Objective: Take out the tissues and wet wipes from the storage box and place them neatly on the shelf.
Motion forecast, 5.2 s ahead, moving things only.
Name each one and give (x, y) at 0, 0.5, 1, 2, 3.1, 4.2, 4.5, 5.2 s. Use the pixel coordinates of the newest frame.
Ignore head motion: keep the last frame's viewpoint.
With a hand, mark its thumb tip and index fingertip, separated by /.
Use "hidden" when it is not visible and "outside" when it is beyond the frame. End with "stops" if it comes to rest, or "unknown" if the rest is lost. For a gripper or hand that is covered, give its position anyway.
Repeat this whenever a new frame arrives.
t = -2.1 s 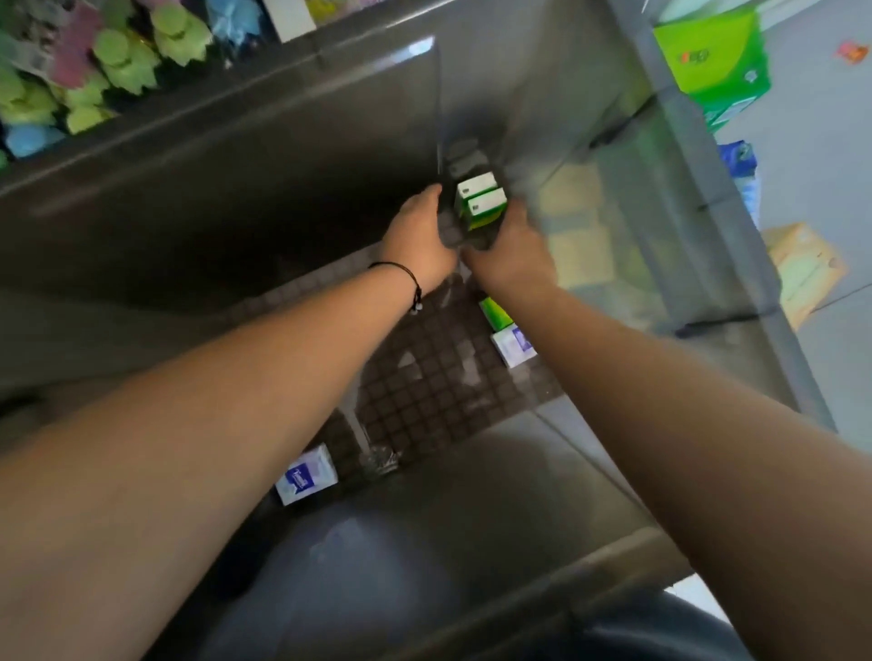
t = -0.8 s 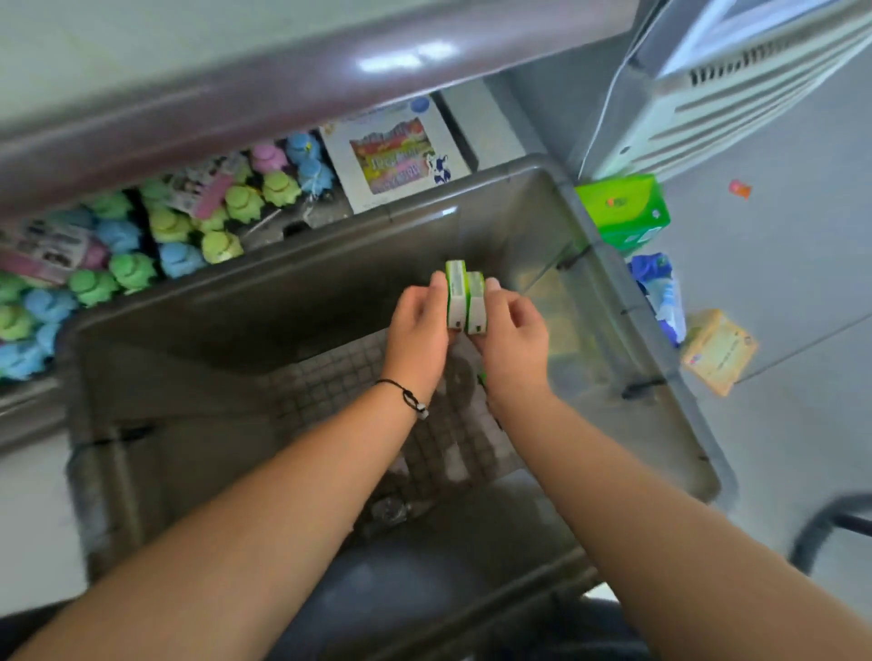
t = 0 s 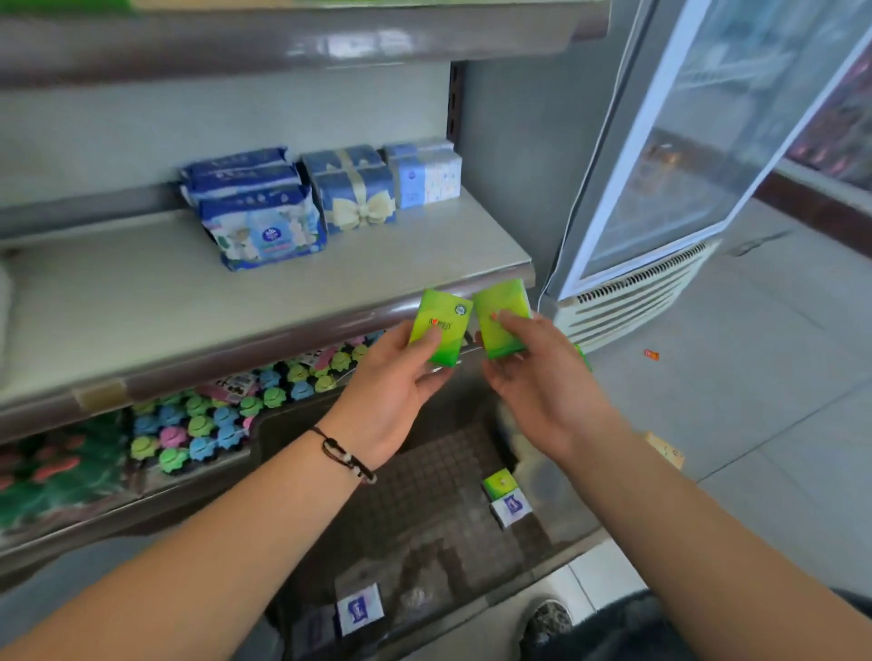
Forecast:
green pocket tissue pack: (440, 326) (419, 280) (431, 276) outside outside outside outside outside
green pocket tissue pack: (503, 318) (477, 283) (491, 279) outside outside outside hidden hidden
left hand: (436, 336)/(449, 316) (422, 309)/(425, 271) (436, 305)/(439, 264) outside outside outside outside outside
right hand: (494, 317)/(496, 311) (470, 300)/(464, 275) (484, 297)/(474, 270) outside outside outside outside outside

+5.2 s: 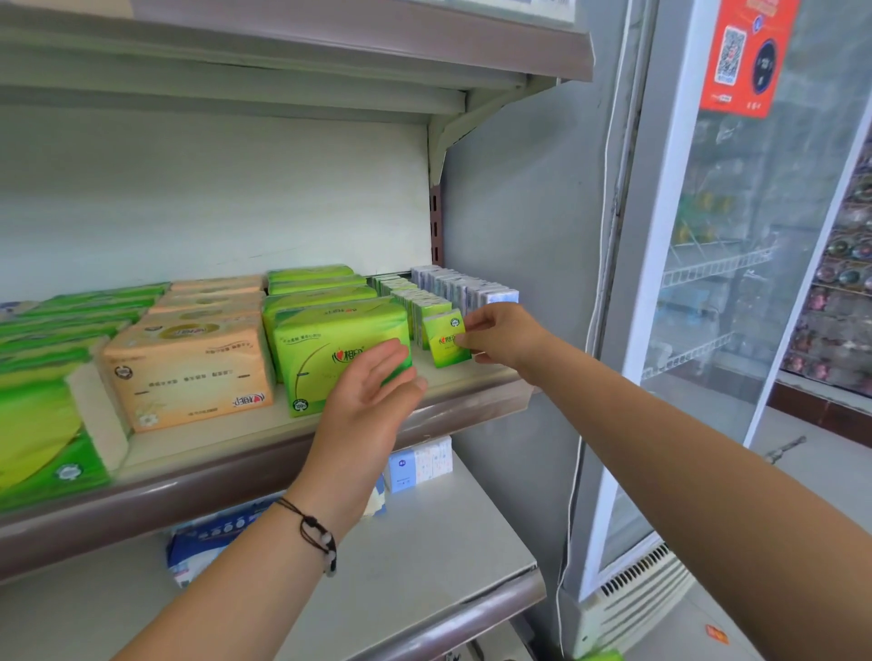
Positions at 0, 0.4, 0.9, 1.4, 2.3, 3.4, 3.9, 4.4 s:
left hand: (420, 377)/(406, 337) (416, 381)/(404, 338) (407, 394)/(398, 346) (391, 401)/(378, 354) outside outside outside outside
right hand: (453, 339)/(461, 330) (454, 332)/(460, 324) (454, 330)/(454, 323) (455, 330)/(468, 320) outside outside outside outside

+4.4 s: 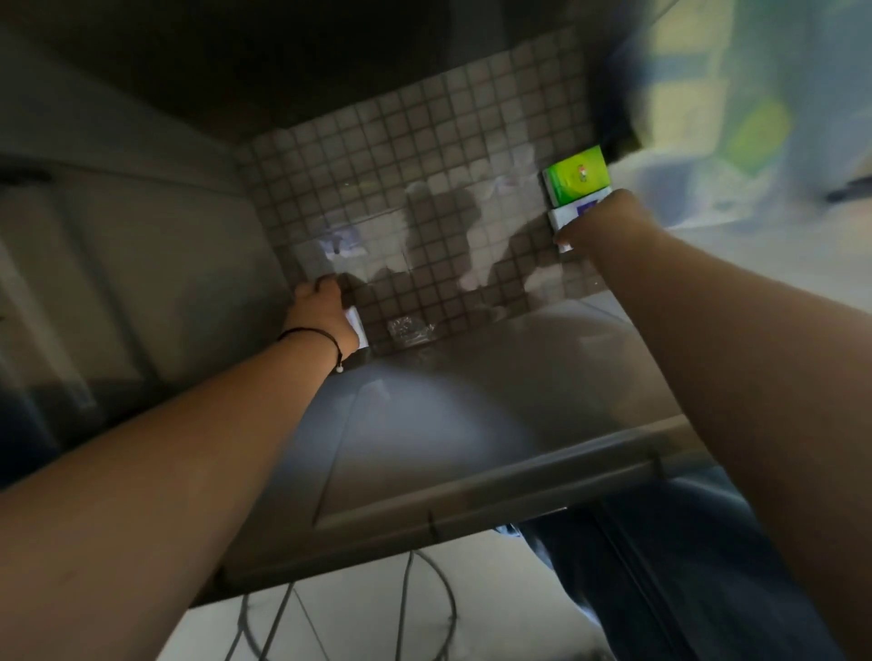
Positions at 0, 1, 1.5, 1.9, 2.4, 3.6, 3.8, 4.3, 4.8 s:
white and blue Tempo tissue pack: (354, 328) (378, 316) (298, 180) hidden hidden hidden hidden hidden hidden
white and blue Tempo tissue pack: (579, 215) (542, 245) (573, 100) hidden hidden hidden hidden hidden hidden
left hand: (344, 324)/(331, 287) (379, 317)/(367, 309) (353, 186)/(327, 138) unknown
right hand: (569, 221)/(591, 209) (534, 250)/(542, 249) (548, 141)/(541, 126) unknown

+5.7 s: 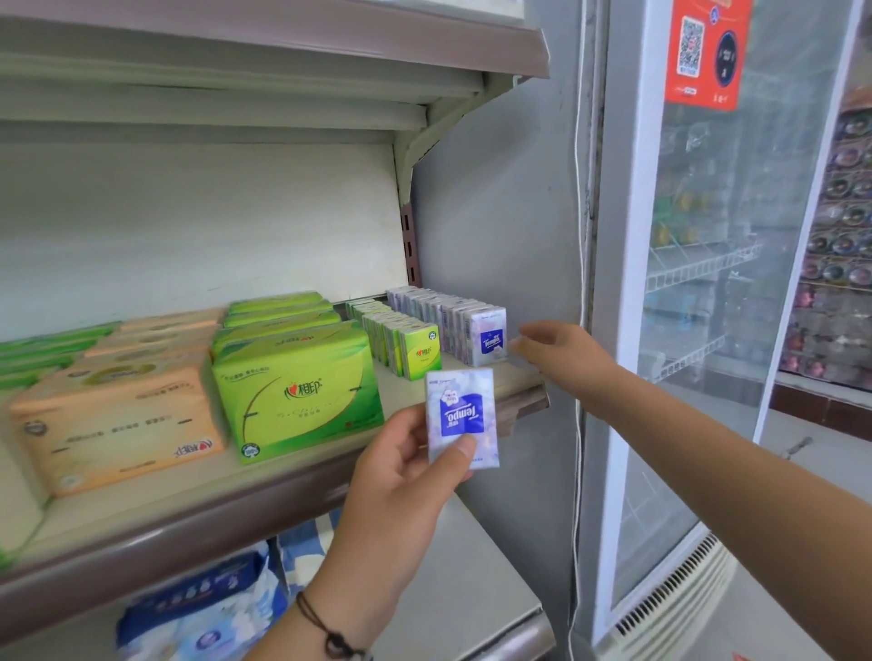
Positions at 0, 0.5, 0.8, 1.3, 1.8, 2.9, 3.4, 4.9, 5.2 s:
white and blue Tempo tissue pack: (462, 417) (455, 405) (442, 402) (489, 349) (502, 336) stops
left hand: (467, 444)/(468, 415) (460, 432)/(457, 401) (450, 431)/(447, 399) (454, 427)/(435, 382) (451, 431)/(434, 392) (402, 616)/(378, 549) outside outside outside
right hand: (514, 343)/(517, 330) (499, 385)/(476, 393) (471, 410)/(460, 404) (505, 358)/(498, 351) (514, 339)/(513, 336) (507, 513)/(500, 483) outside outside outside

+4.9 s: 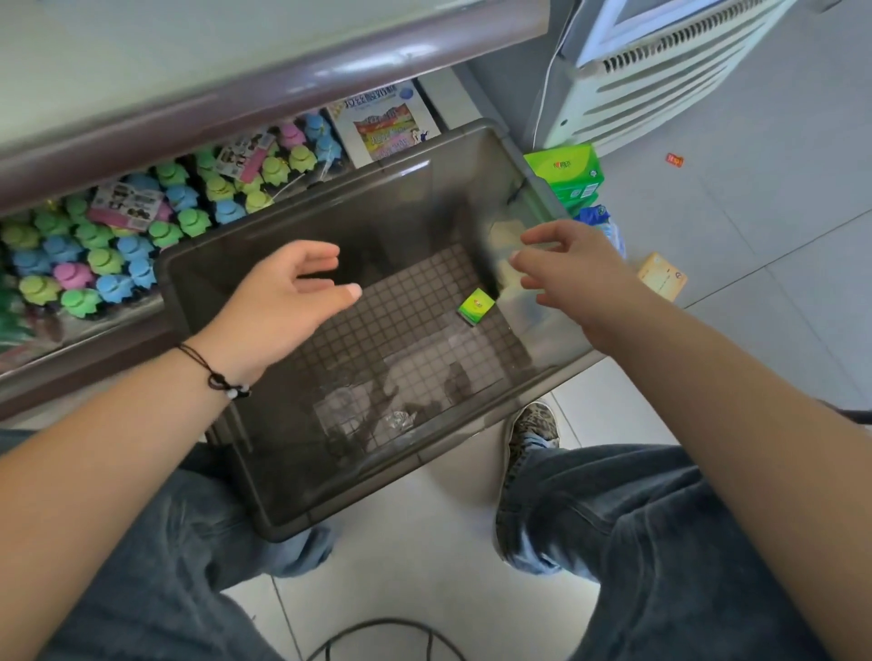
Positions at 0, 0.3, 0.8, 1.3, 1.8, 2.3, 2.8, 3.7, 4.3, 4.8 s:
green pocket tissue pack: (476, 307) (476, 307) (480, 297) (478, 318) (462, 234) outside hidden hidden hidden hidden
left hand: (359, 283)/(342, 241) (426, 301)/(410, 274) (486, 299)/(468, 305) (481, 323)/(468, 323) (453, 249)/(449, 242) outside unknown
right hand: (508, 253)/(515, 240) (500, 254)/(501, 248) (517, 247)/(516, 245) (510, 253)/(504, 259) (524, 201)/(525, 204) outside unknown

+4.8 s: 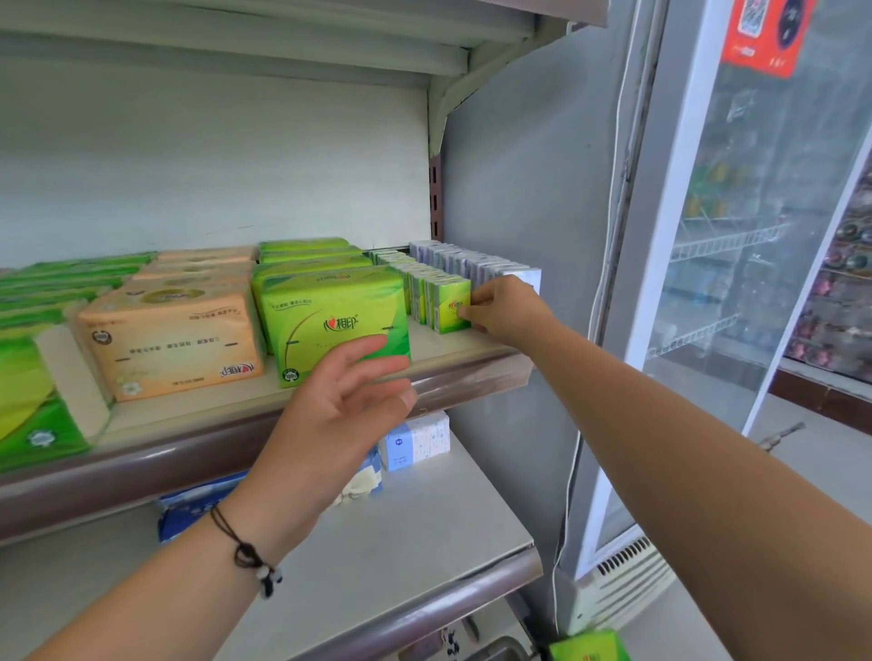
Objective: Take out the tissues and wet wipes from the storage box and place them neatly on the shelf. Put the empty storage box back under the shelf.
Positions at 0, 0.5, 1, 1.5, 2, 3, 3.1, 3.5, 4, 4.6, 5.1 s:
translucent gray storage box: (497, 651) (497, 651) (497, 651) (497, 651) (497, 651) outside outside outside outside hidden hidden
left hand: (406, 398)/(394, 342) (385, 417)/(376, 362) (343, 614)/(349, 482) outside outside outside outside outside outside unknown
right hand: (460, 309)/(467, 319) (470, 310)/(479, 289) (430, 586)/(439, 497) outside outside outside outside outside outside outside outside

